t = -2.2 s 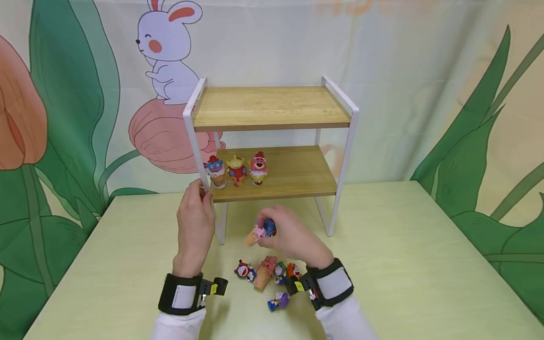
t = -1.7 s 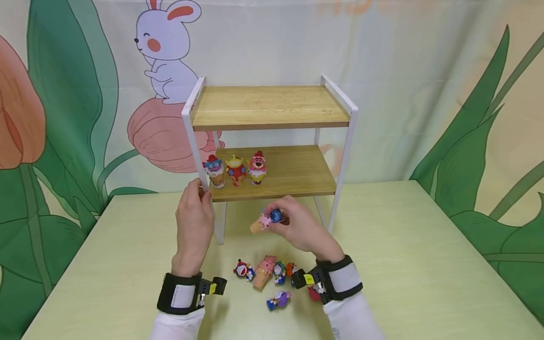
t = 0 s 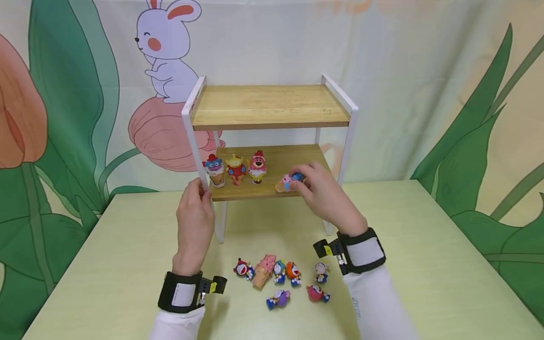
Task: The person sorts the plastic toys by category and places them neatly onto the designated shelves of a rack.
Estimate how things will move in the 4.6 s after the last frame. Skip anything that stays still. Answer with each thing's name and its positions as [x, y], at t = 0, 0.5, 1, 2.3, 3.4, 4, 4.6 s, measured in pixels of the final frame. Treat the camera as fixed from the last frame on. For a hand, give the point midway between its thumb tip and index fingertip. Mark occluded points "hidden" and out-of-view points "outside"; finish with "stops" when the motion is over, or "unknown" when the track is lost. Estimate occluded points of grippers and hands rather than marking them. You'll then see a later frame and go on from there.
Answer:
blue Stitch ice cream cone toy: [290, 181] [283, 168] [281, 168] [274, 167] [279, 165] stops
right hand: [281, 179] [273, 166] [272, 166] [268, 157] [277, 162] [279, 191] [268, 215]

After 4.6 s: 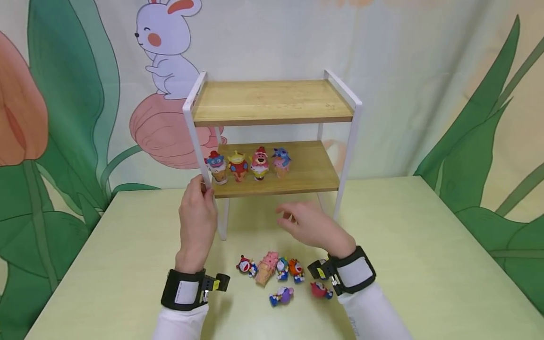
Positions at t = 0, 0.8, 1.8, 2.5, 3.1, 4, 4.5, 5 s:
pink ice cream cone toy: [267, 267] [267, 267] [266, 272] [268, 252] [285, 228] [307, 201] [313, 191] [306, 176]
right hand: [270, 212] [261, 239] [257, 253] [257, 240] [272, 223] [296, 194] [301, 183] [295, 172]

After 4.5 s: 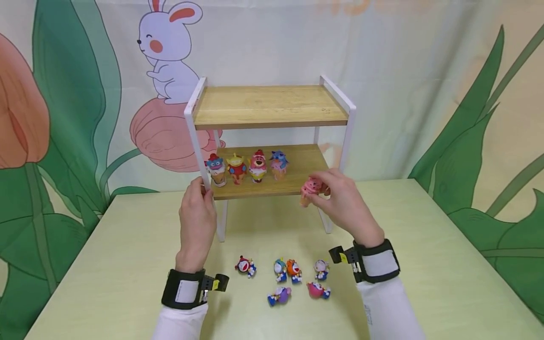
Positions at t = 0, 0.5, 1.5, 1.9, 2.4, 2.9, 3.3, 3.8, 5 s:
pink ice cream cone toy: [309, 193] [303, 178] [301, 165] stops
right hand: [298, 185] [292, 174] [288, 165] [289, 164] [288, 161] [286, 170] [280, 188] [257, 210] [231, 237]

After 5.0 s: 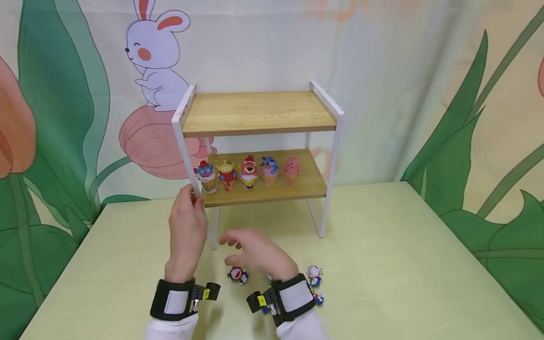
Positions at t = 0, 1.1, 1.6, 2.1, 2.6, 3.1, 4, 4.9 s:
Doraemon figure with red and black hood: [238, 275] [238, 275] [234, 270] [234, 270] [238, 261] [239, 248] [243, 228] [241, 192]
right hand: [223, 243] [227, 259] [230, 262] [233, 265] [232, 252] [231, 241] [234, 223] [233, 189]

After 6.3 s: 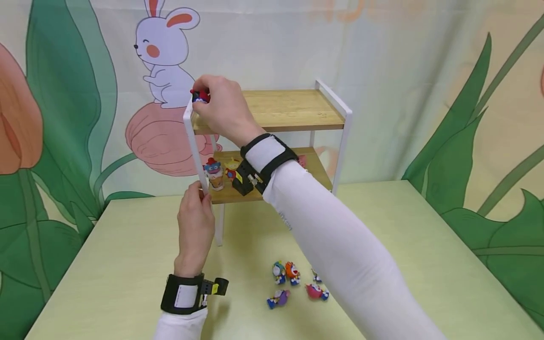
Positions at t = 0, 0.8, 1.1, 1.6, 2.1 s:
right hand: [197, 106] [198, 108] [197, 108] [199, 103] [206, 94]

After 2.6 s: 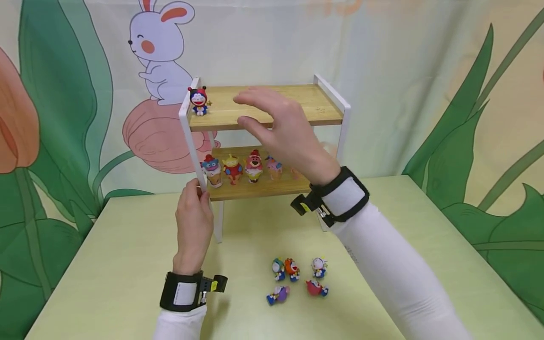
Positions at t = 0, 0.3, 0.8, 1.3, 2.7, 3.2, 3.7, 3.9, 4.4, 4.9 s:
Doraemon figure with white hood: [319, 267] [319, 267] [319, 267] [319, 267] [320, 268] [321, 261] [318, 251] [317, 251] [315, 239] [308, 229]
right hand: [235, 118] [257, 149] [283, 194] [292, 222] [303, 254] [306, 248] [303, 240] [301, 239] [298, 232] [293, 226]

